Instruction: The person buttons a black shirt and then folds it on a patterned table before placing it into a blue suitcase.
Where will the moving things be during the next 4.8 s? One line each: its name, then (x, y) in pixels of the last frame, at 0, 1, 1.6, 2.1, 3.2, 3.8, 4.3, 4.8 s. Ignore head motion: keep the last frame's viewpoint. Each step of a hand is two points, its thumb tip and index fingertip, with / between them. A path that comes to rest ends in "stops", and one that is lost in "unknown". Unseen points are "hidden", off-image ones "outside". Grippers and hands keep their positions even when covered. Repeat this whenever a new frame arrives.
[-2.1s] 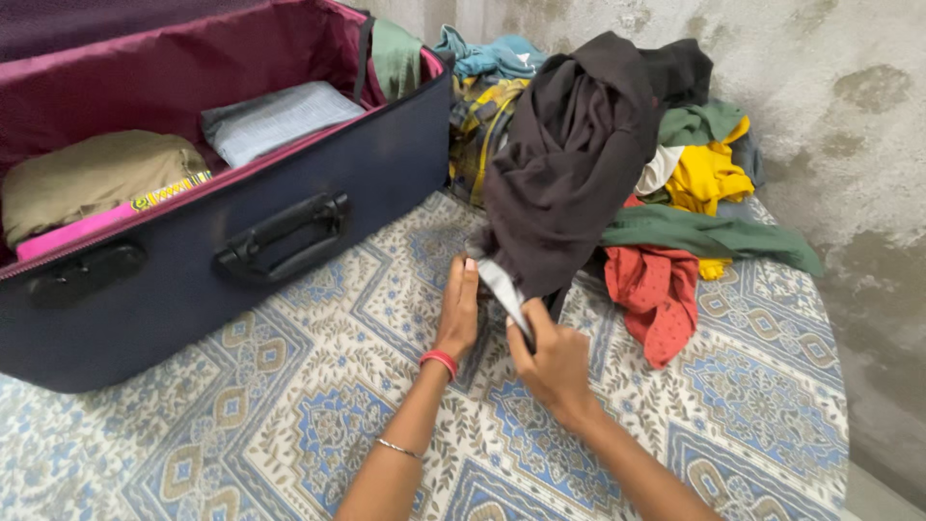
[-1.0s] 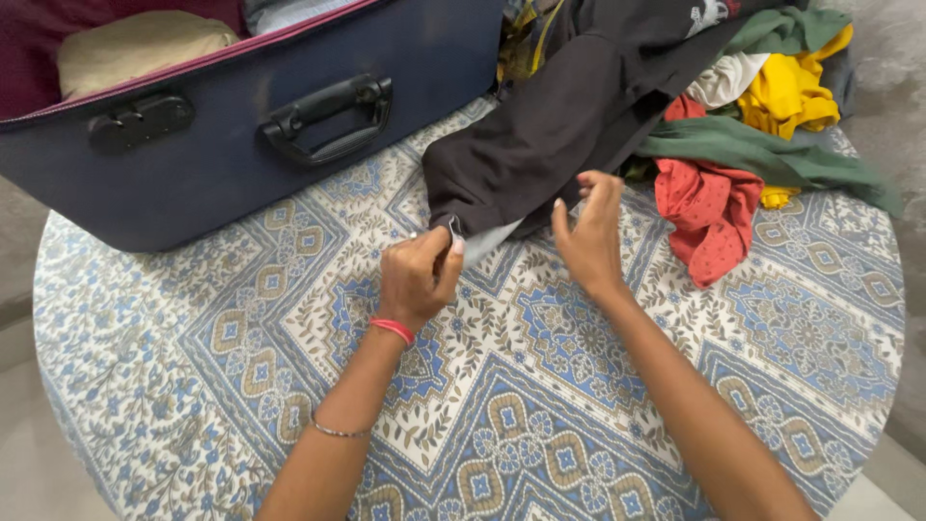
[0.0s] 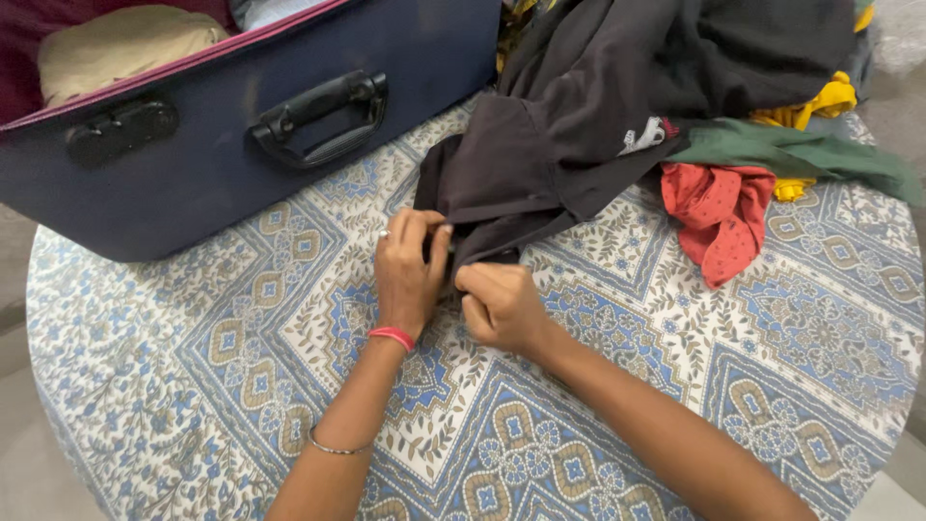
black button-up shirt: (600, 109) (595, 118) (579, 169) (494, 323) (567, 265) (525, 304) (549, 314) (533, 319)
left hand: (448, 227)/(439, 216) (438, 251)/(440, 231) (381, 220)/(365, 203) (380, 173)/(374, 156) (204, 166)/(226, 165) (359, 199)/(372, 168) (462, 240)/(425, 234) (459, 244)/(429, 191)
right hand: (470, 293)/(467, 290) (550, 211)/(600, 136) (511, 262)/(539, 248) (441, 299)/(463, 316) (695, 208)/(676, 215) (616, 223)/(635, 208) (642, 188)/(650, 203) (551, 281)/(564, 229)

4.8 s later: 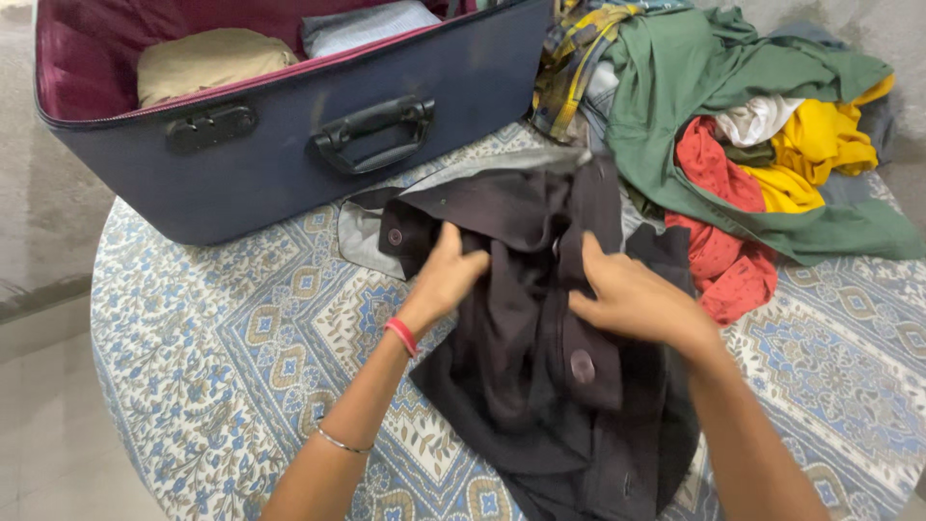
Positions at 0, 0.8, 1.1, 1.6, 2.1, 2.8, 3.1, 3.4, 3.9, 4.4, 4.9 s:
black button-up shirt: (550, 333) (557, 319) (561, 343) (550, 337) (554, 333) (550, 345) (550, 334) (544, 326) (544, 325) (529, 334) (532, 332)
left hand: (484, 258)/(460, 209) (403, 194)/(399, 147) (530, 314)/(531, 319) (443, 256)/(450, 226) (517, 161)/(508, 165) (488, 206)/(481, 214) (482, 218)/(475, 213) (503, 245)/(485, 222) (509, 242)/(485, 222) (516, 256)/(500, 253) (513, 270)/(497, 266)
right hand: (569, 298)/(583, 251) (652, 188)/(670, 180) (602, 202)/(628, 221) (541, 239)/(543, 241) (546, 283)/(548, 303) (532, 242)/(539, 241) (529, 243)/(555, 193) (507, 252)/(536, 183) (585, 200)/(573, 195) (530, 236)/(531, 226) (524, 275)/(527, 267)

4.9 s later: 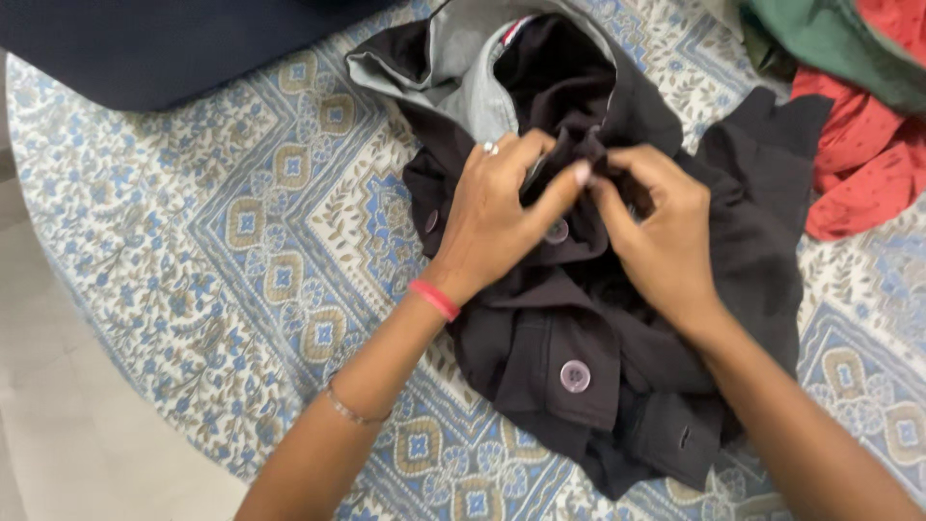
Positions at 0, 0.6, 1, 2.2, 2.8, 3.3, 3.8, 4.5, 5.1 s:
black button-up shirt: (593, 260) (598, 263) (591, 265) (585, 242) (587, 237) (595, 255) stops
left hand: (580, 173)/(555, 164) (566, 186)/(546, 174) (562, 188)/(545, 170) (588, 11)/(612, 17) (575, 38)/(581, 37) (562, 169)/(539, 157) (582, 222)/(572, 204) (564, 215)/(550, 205) (571, 213)/(564, 208)
right hand: (592, 180)/(598, 167) (608, 190)/(614, 184) (590, 198)/(597, 176) (629, 3)/(614, 15) (635, 26)/(621, 50) (590, 191)/(613, 185) (589, 198)/(639, 194) (624, 197)/(627, 204) (604, 211)/(596, 205)

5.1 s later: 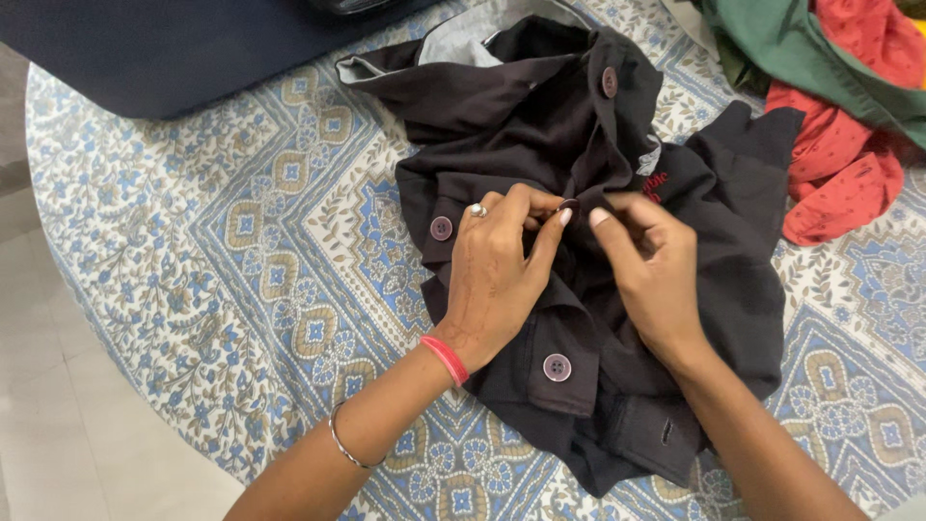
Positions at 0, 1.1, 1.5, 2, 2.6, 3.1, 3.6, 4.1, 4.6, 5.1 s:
black button-up shirt: (586, 253) (580, 249) (586, 252) (593, 225) (603, 223) (611, 226) (605, 233) stops
left hand: (563, 217)/(556, 213) (548, 209)/(537, 213) (552, 208)/(542, 208) (624, 21)/(616, 24) (570, 175)/(560, 145) (600, 160)/(593, 158) (591, 186)/(588, 185) (603, 216)/(588, 206) (585, 202)/(580, 210) (587, 211)/(584, 214)
right hand: (594, 216)/(587, 211) (581, 226)/(580, 226) (598, 214)/(584, 223) (641, 196)/(669, 181) (666, 173)/(673, 171) (673, 186)/(668, 181) (668, 191)/(633, 198) (603, 235)/(615, 223) (600, 229)/(609, 222) (618, 237)/(612, 237)

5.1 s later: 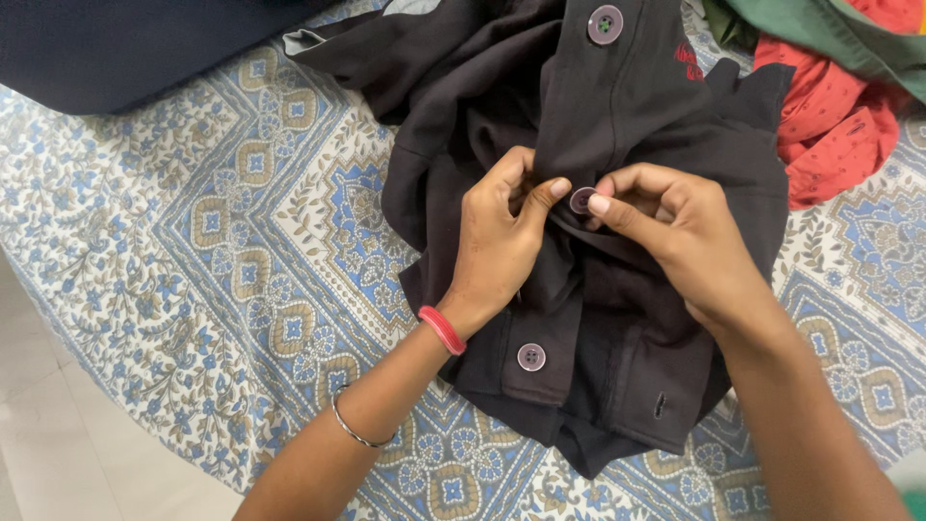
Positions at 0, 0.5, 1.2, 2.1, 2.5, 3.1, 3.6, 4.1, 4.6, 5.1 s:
black button-up shirt: (582, 203) (587, 195) (586, 195) (587, 199) (586, 184) (582, 193) stops
left hand: (566, 178)/(563, 181) (556, 170)/(544, 168) (571, 282)/(551, 253) (578, 236)/(553, 240) (585, 229)/(581, 234) (576, 235)/(562, 236) (565, 231)/(567, 229) (568, 232)/(566, 237) (571, 221)/(552, 236) (563, 198)/(556, 206)
right hand: (599, 204)/(593, 205) (629, 175)/(624, 168) (650, 262)/(641, 259) (610, 237)/(605, 252) (668, 213)/(627, 227) (606, 250)/(601, 245) (597, 252)/(593, 235) (598, 255)/(597, 251) (578, 250)/(591, 240) (617, 208)/(605, 223)

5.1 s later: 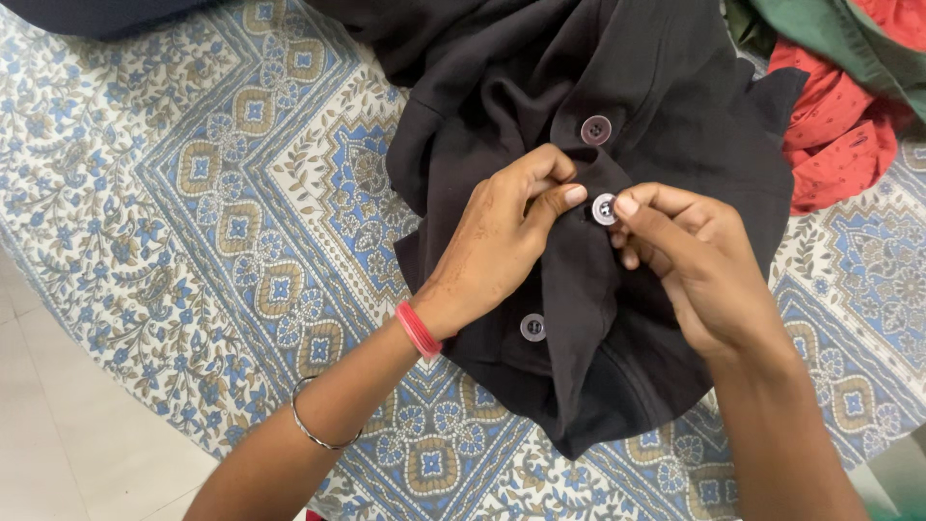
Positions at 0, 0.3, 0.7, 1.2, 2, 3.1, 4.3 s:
black button-up shirt: (590, 181) (591, 180) (588, 179) (580, 183) (572, 184) (579, 188) (584, 195)
left hand: (574, 188)/(565, 197) (568, 173)/(558, 145) (576, 220)/(589, 148) (540, 325)/(525, 299) (531, 303)/(525, 302) (551, 339)/(522, 283) (520, 303)/(531, 253)
right hand: (626, 205)/(612, 218) (618, 200)/(610, 189) (592, 284)/(550, 244) (585, 330)/(569, 313) (637, 354)/(603, 346) (553, 310)/(556, 277) (546, 291)/(554, 270)

